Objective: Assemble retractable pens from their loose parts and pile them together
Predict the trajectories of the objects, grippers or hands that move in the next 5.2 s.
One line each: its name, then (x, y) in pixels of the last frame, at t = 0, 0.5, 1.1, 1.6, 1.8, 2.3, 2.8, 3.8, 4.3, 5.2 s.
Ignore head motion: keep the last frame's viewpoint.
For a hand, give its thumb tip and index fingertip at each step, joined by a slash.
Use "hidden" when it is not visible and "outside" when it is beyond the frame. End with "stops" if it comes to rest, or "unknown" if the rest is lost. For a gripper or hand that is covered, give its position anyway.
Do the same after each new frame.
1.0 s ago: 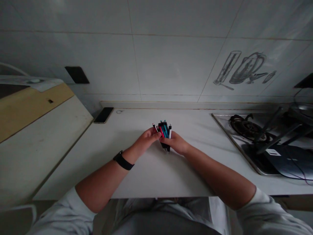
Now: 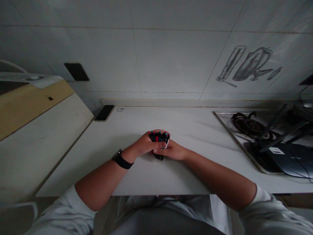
bunch of red and blue pens: (159, 142) (158, 153) (160, 154) (161, 156) (161, 157) (161, 158) (161, 159) (160, 156) stops
white pen barrel: (167, 142) (161, 143) (166, 148) (169, 149) (170, 149) (170, 146) (172, 136) (163, 129) (162, 131) (161, 129)
left hand: (167, 145)/(169, 136) (165, 136)/(163, 140) (168, 136)/(161, 141) (170, 137)/(165, 138) (170, 138)/(166, 140) (169, 139)/(167, 142) (169, 141)/(168, 137) (159, 131)/(160, 129) (157, 131)/(159, 129) (155, 127)/(157, 127)
right hand: (155, 152)/(151, 149) (150, 156)/(151, 158) (164, 146)/(170, 149) (167, 147)/(174, 152) (170, 147)/(175, 151) (171, 147)/(174, 149) (173, 140)/(176, 139) (173, 130)/(172, 133) (171, 130)/(171, 138) (169, 126)/(169, 135)

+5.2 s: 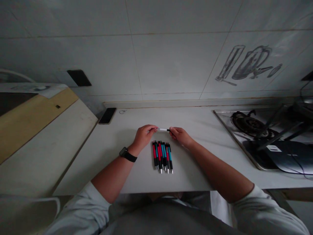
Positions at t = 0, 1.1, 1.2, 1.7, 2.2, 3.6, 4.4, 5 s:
white pen barrel: (162, 130) (160, 129) (159, 129) (160, 129) (159, 128) (136, 124) (121, 142) (121, 143)
black pen grip section: (169, 131) (167, 129) (167, 130) (167, 130) (170, 130) (176, 129) stops
left hand: (156, 129)/(158, 128) (155, 129)/(156, 128) (155, 129)/(157, 128) (156, 129)/(158, 127) (155, 129)/(157, 127) (134, 119)/(133, 119) (129, 137)/(126, 136) (125, 138)/(123, 138)
right hand: (170, 127)/(170, 135) (168, 128)/(168, 132) (168, 130)/(167, 132) (168, 130)/(167, 131) (167, 131)/(166, 131) (174, 130)/(172, 130) (175, 130)/(173, 130) (174, 127)/(173, 127)

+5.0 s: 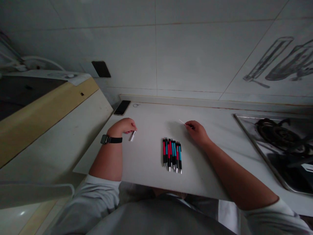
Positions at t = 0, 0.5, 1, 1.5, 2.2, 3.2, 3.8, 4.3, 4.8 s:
black pen grip section: (191, 127) (181, 130) (172, 128) (169, 130) (161, 127) stops
thin white ink refill: (182, 122) (186, 121) (185, 124) (185, 124) (189, 116) (185, 116) stops
left hand: (137, 131)/(134, 131) (168, 126)/(167, 124) (172, 132)/(175, 128) (173, 132)/(174, 131) (165, 127)/(165, 128) stops
right hand: (187, 126)/(185, 126) (183, 124)/(184, 126) (183, 125)/(183, 126) (182, 125)/(182, 127) (188, 119)/(187, 115) (185, 119)/(183, 118) (168, 122)/(168, 122) (173, 117)/(175, 116) unknown

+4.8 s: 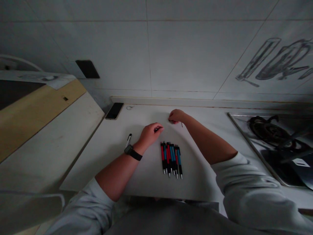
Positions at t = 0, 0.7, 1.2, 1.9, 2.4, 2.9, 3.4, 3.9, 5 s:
black pen grip section: (157, 129) (157, 129) (155, 127) (155, 128) (155, 128) (156, 129) (157, 129) (157, 130) (172, 130)

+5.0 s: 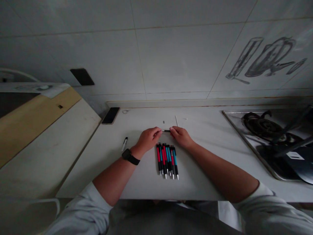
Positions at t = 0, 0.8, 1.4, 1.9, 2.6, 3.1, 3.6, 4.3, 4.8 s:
black pen grip section: (166, 131) (165, 133) (165, 131) (167, 131) (166, 134) (166, 133) (160, 127) (142, 122) (141, 122)
left hand: (162, 134)/(162, 134) (161, 132)/(158, 138) (161, 132)/(158, 137) (150, 125)/(149, 130) (134, 120)/(133, 123) (146, 126)/(149, 119) (159, 133)/(160, 125) (142, 126)/(143, 120) (141, 116)/(143, 109)
right hand: (170, 128)/(171, 136) (167, 131)/(168, 136) (166, 133)/(166, 132) (168, 133)/(167, 131) (166, 136)/(165, 134) (166, 134)/(166, 130) (167, 131)/(167, 128) (165, 134)/(165, 131) (167, 135)/(166, 134)

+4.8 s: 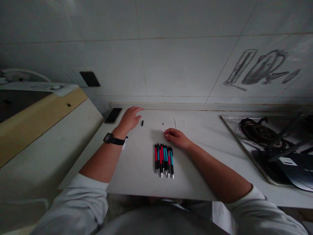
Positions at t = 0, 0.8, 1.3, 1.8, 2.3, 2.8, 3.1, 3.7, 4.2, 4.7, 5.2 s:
blue retractable pen: (172, 161) (171, 160) (176, 159) (164, 138) (162, 131) (161, 133) stops
left hand: (141, 117)/(144, 111) (158, 136)/(157, 137) (159, 137)/(159, 136) (161, 138)/(162, 138) (155, 132)/(156, 130) (157, 133)/(158, 132) stops
right hand: (166, 136)/(165, 135) (173, 149)/(172, 147) (173, 145)/(171, 140) (166, 140)/(163, 134) (171, 132)/(169, 134) (170, 132)/(169, 137) (169, 133)/(169, 134) (169, 135)/(168, 133) (169, 136)/(169, 134) (168, 137)/(168, 135) (168, 137)/(167, 136)

